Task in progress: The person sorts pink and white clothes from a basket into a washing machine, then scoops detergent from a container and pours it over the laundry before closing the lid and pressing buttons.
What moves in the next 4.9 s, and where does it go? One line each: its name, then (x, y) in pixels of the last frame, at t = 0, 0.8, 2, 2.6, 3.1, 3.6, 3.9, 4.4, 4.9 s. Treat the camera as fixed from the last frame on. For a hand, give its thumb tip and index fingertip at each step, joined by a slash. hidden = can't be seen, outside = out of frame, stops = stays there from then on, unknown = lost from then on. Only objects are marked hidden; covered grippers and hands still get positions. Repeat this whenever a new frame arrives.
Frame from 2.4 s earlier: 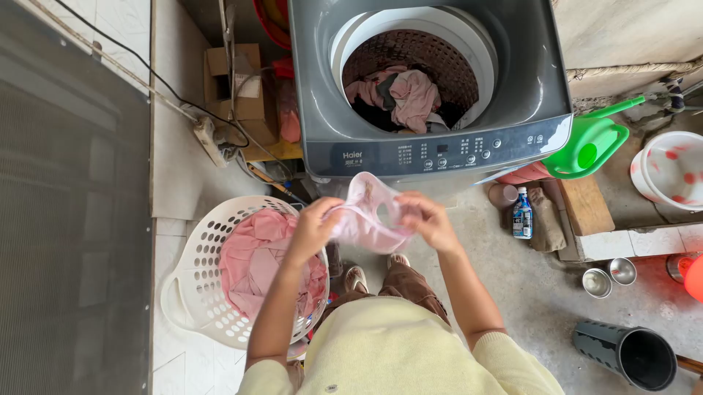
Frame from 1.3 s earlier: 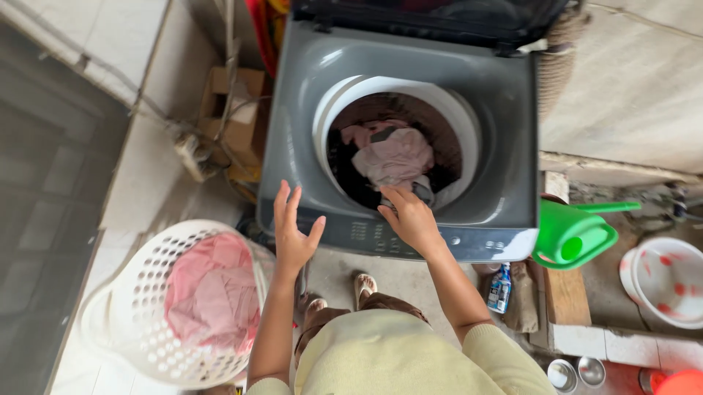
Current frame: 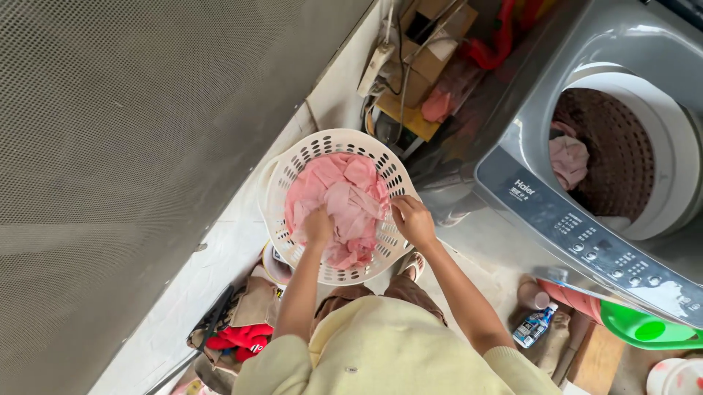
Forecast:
light pink garment with waistband: (347, 213) (348, 195) (429, 226) (501, 272) (525, 309) (554, 311) (538, 299) (507, 289) (515, 283)
left hand: (333, 214)/(325, 202) (313, 197)/(313, 181) (440, 213)/(442, 202) (473, 269)/(489, 259) (492, 256)/(481, 262) (529, 338)/(537, 300) (509, 293)/(536, 286) (498, 251)/(509, 251) (469, 245)/(474, 235)
right hand: (393, 208)/(392, 203) (384, 191)/(384, 175) (433, 256)/(469, 213) (559, 284)/(567, 279) (569, 316)/(569, 311) (549, 311)/(571, 286) (543, 297)/(554, 288) (525, 299)/(530, 288) (571, 304)/(585, 289)

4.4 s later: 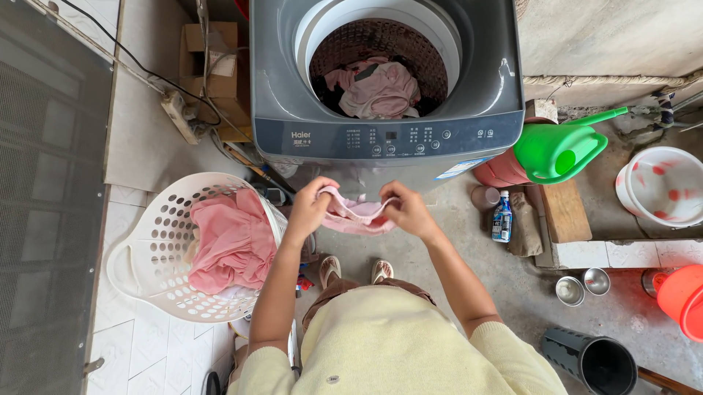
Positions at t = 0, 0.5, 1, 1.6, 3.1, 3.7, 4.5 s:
light pink garment with waistband: (357, 214) (363, 204) (359, 204) (389, 216) (332, 208) (416, 122) (387, 85)
left hand: (328, 193)/(336, 186) (313, 204)/(309, 194) (323, 210)/(318, 188) (382, 225)/(379, 185) (288, 240)/(310, 209) (277, 171)/(258, 127) (214, 206)/(172, 198)
right hand: (389, 207)/(383, 197) (420, 183)/(419, 164) (410, 188)/(411, 181) (392, 201)/(387, 192) (314, 224)/(319, 196) (393, 123)/(403, 116) (293, 146)/(285, 135)

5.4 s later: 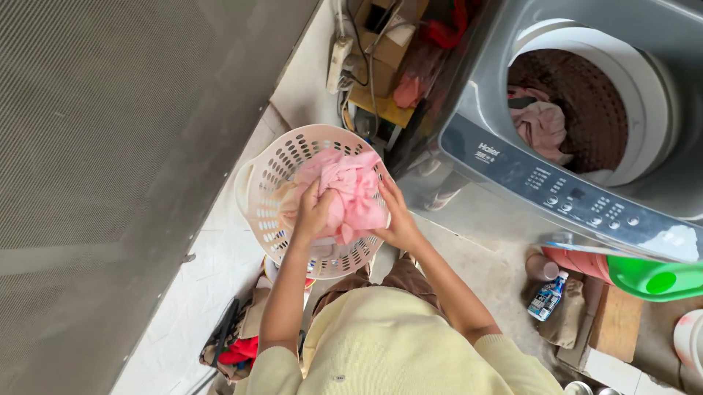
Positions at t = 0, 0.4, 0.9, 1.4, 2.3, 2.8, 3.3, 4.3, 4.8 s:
bright pink garment: (347, 192) (421, 230) (499, 265) (513, 270) (495, 277) (486, 264) (479, 274) (490, 275) (483, 274)
left hand: (333, 190)/(337, 175) (427, 214)/(437, 199) (479, 256)/(500, 231) (481, 230)/(484, 224) (500, 254)/(502, 248) (476, 247)/(482, 241) (480, 260)/(490, 249) (494, 279)/(502, 257) (477, 255)/(487, 243)
right hand: (368, 228)/(380, 184) (432, 222)/(461, 197) (517, 275)/(542, 249) (541, 288)/(552, 276) (501, 272)/(515, 257) (510, 276)/(510, 262) (489, 280)/(491, 267) (502, 280)/(503, 261) (499, 285)/(504, 266)

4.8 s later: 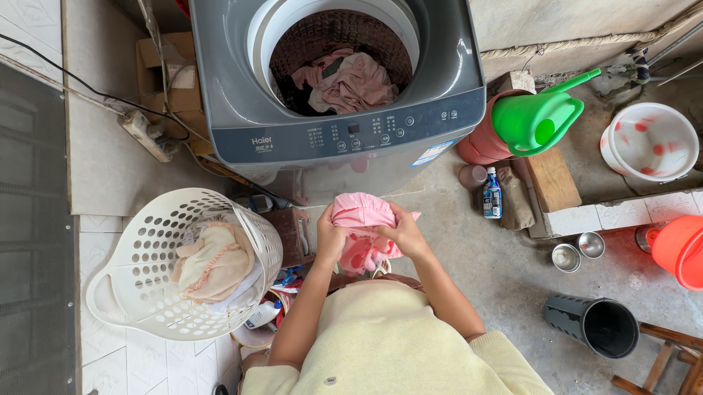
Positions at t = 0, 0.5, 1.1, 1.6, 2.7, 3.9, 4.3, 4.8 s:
bright pink garment: (364, 228) (358, 224) (352, 225) (344, 215) (363, 219) (356, 226) (350, 224) (355, 220)
left hand: (347, 216)/(349, 202) (345, 218)/(346, 195) (343, 216)/(338, 200) (315, 211)/(298, 193) (355, 214)/(357, 204) (351, 214)/(349, 208) (342, 220)/(330, 196) (321, 203)/(316, 193)
right hand: (378, 229)/(374, 210) (380, 214)/(391, 190) (390, 210)/(387, 208) (403, 205)/(399, 201) (395, 226)/(386, 215) (384, 221)/(386, 204) (424, 196)/(422, 197) (460, 186)/(457, 193)

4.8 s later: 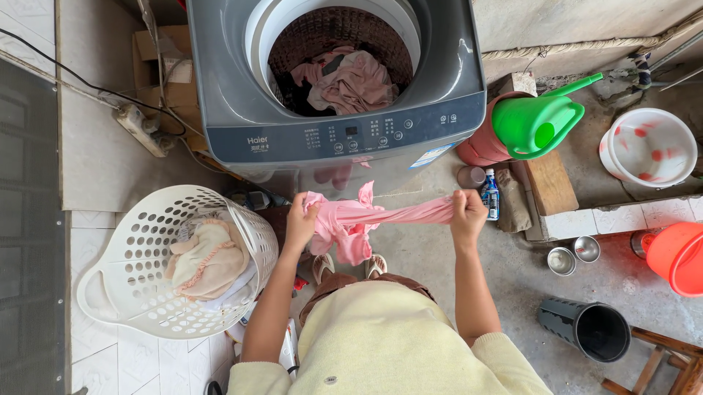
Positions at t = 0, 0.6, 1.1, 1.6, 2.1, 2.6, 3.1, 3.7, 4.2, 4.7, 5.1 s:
bright pink garment: (351, 222) (363, 226) (375, 240) (373, 228) (385, 234) (376, 221) (359, 241) (364, 235) (350, 242) (346, 231) (357, 230)
left hand: (318, 204)/(313, 194) (361, 221)/(356, 193) (365, 235)/(365, 218) (365, 232)/(355, 202) (363, 227)/(357, 201) (347, 214)/(354, 204) (344, 226)/(347, 207) (350, 214)/(355, 203) (356, 222)/(360, 205) (323, 216)/(321, 201) (320, 203)/(335, 207)
right hand: (457, 190)/(454, 197) (374, 217)/(369, 208) (376, 216)/(373, 210) (389, 221)/(387, 202) (402, 223)/(393, 206) (410, 220)/(410, 196) (377, 227)/(368, 217) (403, 213)/(404, 198) (371, 227)/(377, 229) (398, 216)/(397, 219) (408, 193)/(402, 196)

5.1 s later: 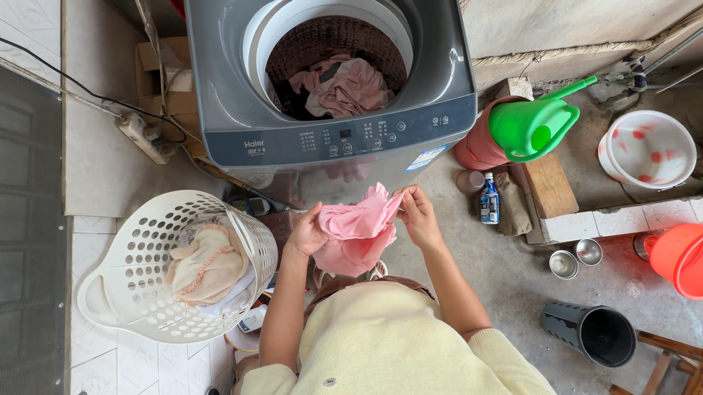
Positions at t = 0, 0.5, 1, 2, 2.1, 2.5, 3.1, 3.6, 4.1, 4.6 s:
bright pink garment: (357, 230) (373, 233) (360, 231) (358, 238) (357, 239) (357, 236) (372, 231) (364, 226) (349, 223) (368, 233)
left hand: (321, 205)/(335, 208) (361, 222)/(360, 215) (341, 217)/(349, 218) (340, 212)/(350, 215) (343, 213)/(353, 220) (349, 212)/(351, 213) (374, 229)/(372, 234) (335, 212)/(342, 208) (353, 212)/(357, 216) (361, 224)/(357, 220)
right hand: (407, 193)/(401, 197) (388, 207)/(384, 209) (389, 224)/(385, 207) (377, 225)/(367, 214) (373, 228)/(365, 217) (373, 227)/(372, 221) (373, 208)/(371, 212) (390, 214)/(388, 200) (376, 231)/(367, 219) (373, 230)/(369, 215)

